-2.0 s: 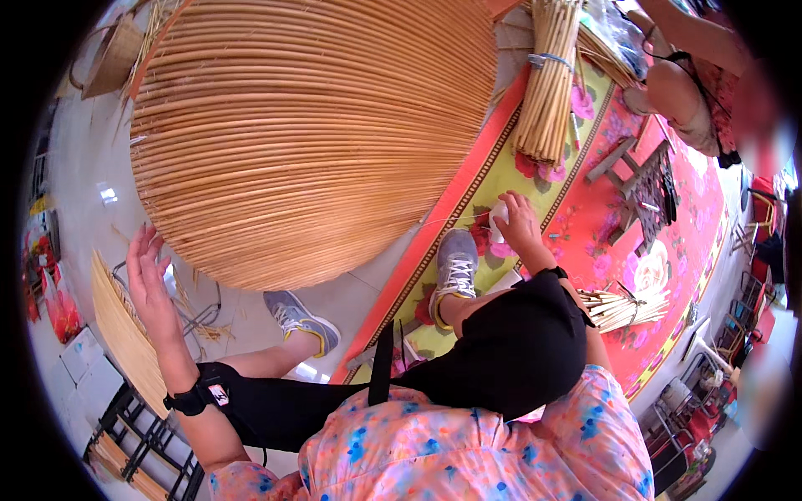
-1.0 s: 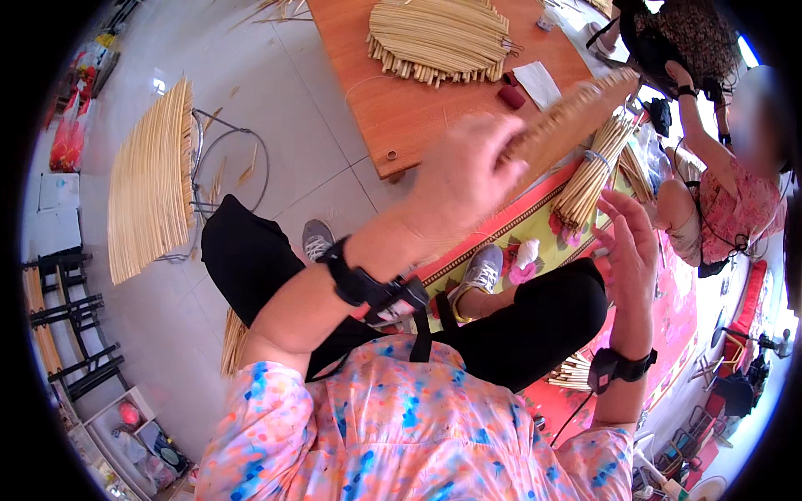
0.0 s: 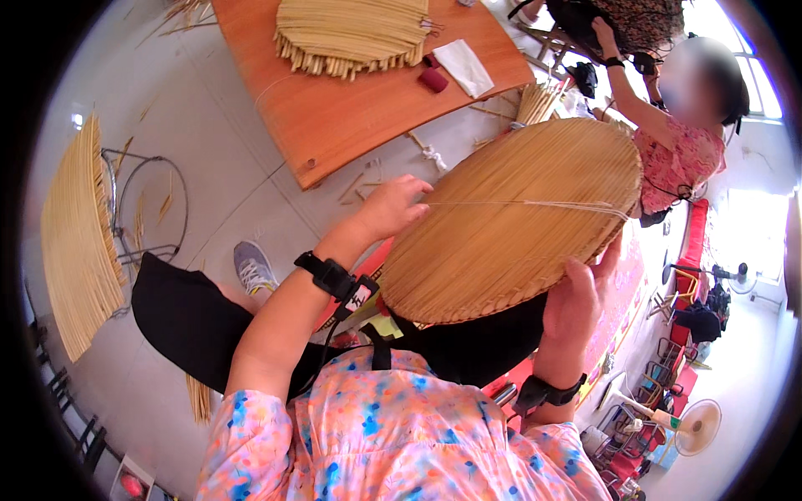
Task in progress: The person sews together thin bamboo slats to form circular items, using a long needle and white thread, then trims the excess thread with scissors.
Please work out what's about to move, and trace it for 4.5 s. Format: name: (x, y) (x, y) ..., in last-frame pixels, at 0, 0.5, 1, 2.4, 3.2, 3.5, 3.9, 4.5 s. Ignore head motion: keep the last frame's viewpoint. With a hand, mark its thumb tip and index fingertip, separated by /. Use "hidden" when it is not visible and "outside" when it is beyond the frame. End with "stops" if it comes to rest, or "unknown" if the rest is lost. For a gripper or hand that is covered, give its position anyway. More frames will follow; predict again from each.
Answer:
round bamboo slat tray with stitched rim: (514, 220) (555, 227) (564, 242) (541, 258) (554, 273) (554, 273) (554, 273) (511, 291)
length of white thread: (533, 204) (564, 225) (597, 242) hidden (580, 364) (579, 379) (556, 363) (547, 329)
left hand: (423, 209)/(425, 192) (508, 224)/(512, 213) (500, 176)/(504, 165) (504, 314)/(503, 303) (542, 419)/(560, 412) (528, 416)/(546, 411) (484, 238)/(487, 190) (471, 289)/(476, 244)
right hand: (570, 260)/(614, 219) (560, 286)/(604, 240) (543, 294)/(597, 246) (490, 305)/(563, 243) (525, 328)/(533, 298) (498, 360)/(497, 340) (589, 380)/(568, 376) (634, 365)/(625, 368)

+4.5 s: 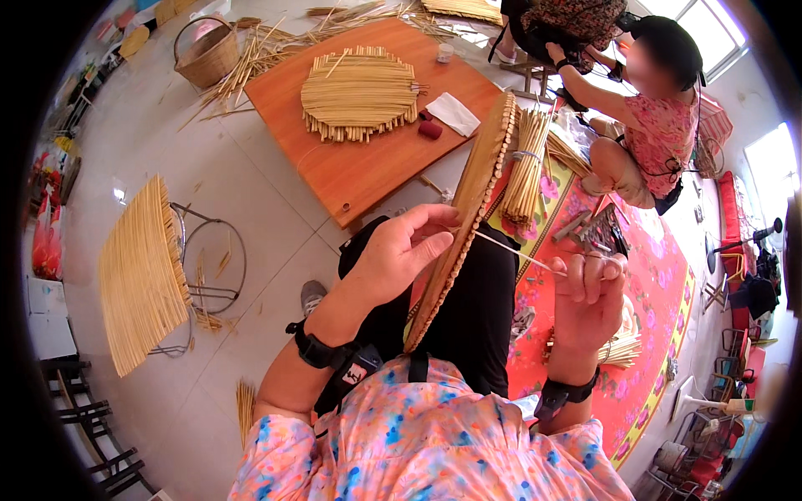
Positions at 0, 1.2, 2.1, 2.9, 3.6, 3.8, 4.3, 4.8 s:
round bamboo slat tray with stitched rim: (465, 219) (470, 216) (481, 219) (493, 240) (497, 231) (502, 223) (507, 216) (501, 234)
length of white thread: (511, 250) (519, 225) (540, 231) (473, 245) (504, 247) (505, 249) (539, 246) (544, 255)
long metal needle: hidden (446, 208) hidden (422, 238) (500, 248) (501, 250) (509, 247) (504, 254)
long metal needle: hidden (599, 227) (653, 240) (586, 230) (584, 228) (584, 227) (587, 225) (604, 244)
left hand: (452, 242)/(454, 215) (427, 203)/(436, 208) (425, 204)/(435, 209) (384, 206)/(389, 207) (474, 258)/(481, 243) (494, 257)/(500, 243) (501, 251)/(497, 241) (491, 257)/(491, 250)
right hand: (622, 276)/(609, 276) (619, 228)/(606, 216) (648, 229)/(629, 208) (574, 219)/(545, 228) (581, 219)/(542, 227) (579, 220)/(538, 226) (580, 216)/(540, 230) (596, 237)/(561, 250)

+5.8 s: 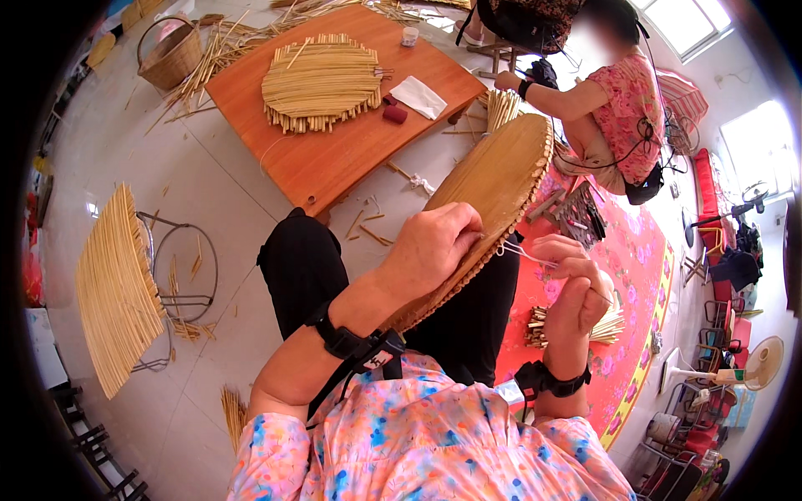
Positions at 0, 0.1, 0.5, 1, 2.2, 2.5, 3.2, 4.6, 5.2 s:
round bamboo slat tray with stitched rim: (482, 213) (482, 211) (479, 215) (478, 213) (475, 228) (480, 222) (477, 224) (455, 221) (408, 216)
length of white thread: (516, 250) (516, 251) (517, 249) (517, 255) (520, 244) (507, 255) (526, 263) (486, 258) (494, 266)
long metal needle: (476, 236) (476, 236) (475, 235) (474, 235) (467, 228) (465, 226) (458, 233) (415, 243) (404, 243)
left hand: (476, 235)/(474, 226) (474, 236)/(473, 226) (466, 235)/(464, 229) (464, 238)/(463, 231) (450, 217)/(449, 225) (456, 224)/(451, 230) (447, 226)/(443, 235) (388, 234)/(391, 241) (366, 234)/(369, 243)
right hand: (584, 272)/(555, 269) (582, 264)/(559, 266) (581, 259)/(561, 260) (571, 267)/(550, 269) (567, 232)/(542, 232) (553, 258)/(538, 261) (588, 285)/(577, 279) (539, 260)/(537, 256) (559, 274)/(556, 273)

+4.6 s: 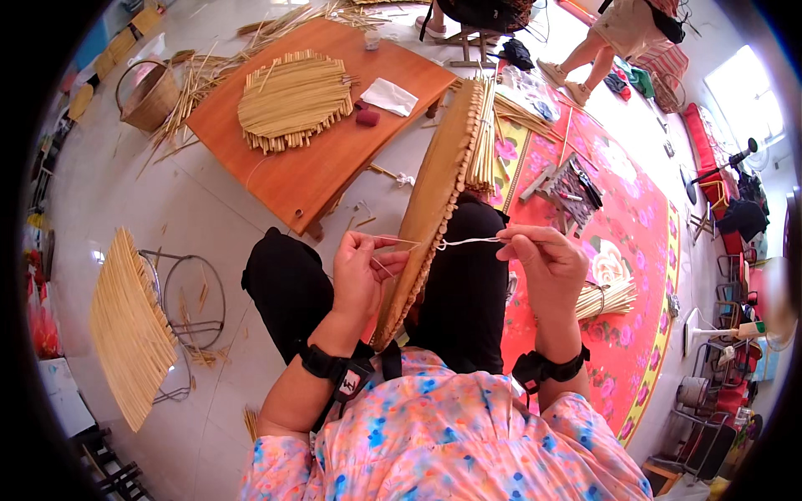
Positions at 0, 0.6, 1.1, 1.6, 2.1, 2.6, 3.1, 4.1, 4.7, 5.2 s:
round bamboo slat tray with stitched rim: (431, 210) (375, 211) stops
length of white thread: (464, 242) (470, 248) (415, 236) (330, 243) (376, 235) (347, 241) (357, 241) (364, 239) (382, 230) (356, 248)
long metal needle: hidden hidden hidden hidden (542, 201) (500, 180) (502, 139) hidden hidden hidden
left hand: (369, 234)/(373, 241) (344, 237)/(349, 246) (306, 263)/(314, 266) (223, 251)/(230, 257) (277, 232)/(283, 241) (244, 240)/(246, 246) (258, 252)/(262, 258) (321, 255)/(325, 214) (339, 254)/(346, 250) (322, 272)/(328, 265)
right hand: (515, 235)/(512, 232) (539, 247)/(536, 246) (508, 233)/(501, 237) (417, 206)/(420, 213) (504, 192)/(496, 201) (451, 203)/(453, 211) (460, 176)/(461, 192) (415, 225)/(416, 222) (402, 220)/(408, 220) (402, 219)/(406, 226)

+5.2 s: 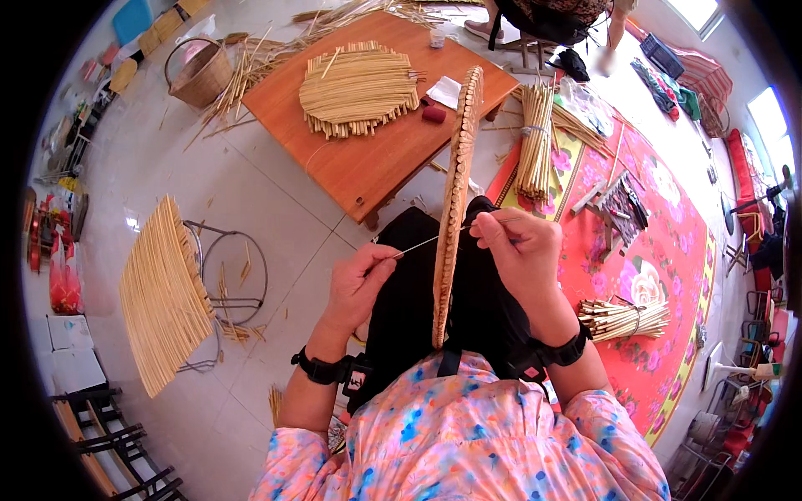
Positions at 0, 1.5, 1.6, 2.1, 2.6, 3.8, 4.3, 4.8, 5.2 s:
length of white thread: (429, 240) (454, 213) (435, 212) (405, 209) (431, 210) (447, 198) (467, 221) (449, 221) (447, 240)
long metal needle: hidden hidden (399, 161) (359, 159) (384, 155) (415, 150) (437, 182) (396, 159) (396, 166)
left hand: (388, 262)/(395, 255) (452, 206)/(448, 188) (411, 180)/(410, 178) (384, 189)/(393, 188) (405, 179)/(415, 173) (431, 184)/(436, 192) (437, 203)/(437, 209) (403, 183)/(408, 193) (402, 197)/(405, 206)
right hand: (481, 218)/(482, 225) (483, 200)/(494, 190) (459, 209)/(469, 194) (418, 218)/(423, 207) (459, 194)/(464, 190) (460, 195)/(464, 197) (493, 220)/(490, 216) (480, 233)/(481, 233) (477, 237)/(483, 244)

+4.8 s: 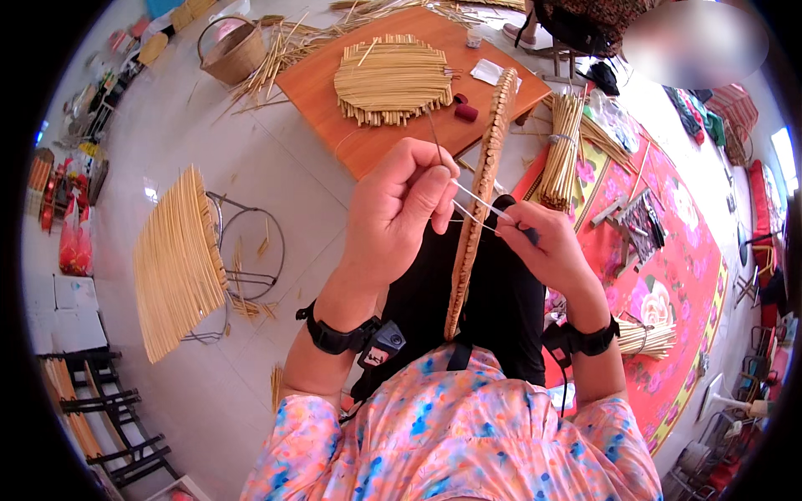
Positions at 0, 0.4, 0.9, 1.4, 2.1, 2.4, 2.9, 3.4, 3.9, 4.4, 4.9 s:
round bamboo slat tray with stitched rim: (481, 203) (481, 203) (481, 203) (481, 203) (481, 203) (481, 203) (481, 203) (481, 203) (481, 203) (489, 143) (459, 120)
length of white thread: (479, 210) (479, 225) (466, 215) (461, 213) (492, 238) (499, 243) (474, 213) (423, 219) (413, 232) (475, 220) (407, 212)
long metal needle: (437, 143) (436, 150) (410, 145) (398, 151) (435, 163) (406, 152) (364, 181) (292, 187) (274, 153) (317, 129) (356, 112)
left hand: (442, 166)/(446, 177) (440, 179)/(441, 189) (420, 179)/(426, 183) (410, 173)/(418, 180) (439, 186)/(443, 192) (418, 180)/(426, 187) (375, 177)/(384, 185) (300, 186)/(302, 201) (302, 173)/(294, 204) (440, 183)/(444, 183) (365, 121)/(360, 125)
right hand: (506, 227)/(507, 227) (507, 225)/(512, 233) (542, 204)/(543, 175) (494, 238)/(509, 229) (541, 259)/(544, 275) (601, 297)/(597, 306) (576, 213)/(579, 214) (505, 243)/(501, 235) (479, 248)/(478, 246) (477, 245)/(478, 247) (474, 252)/(475, 252)

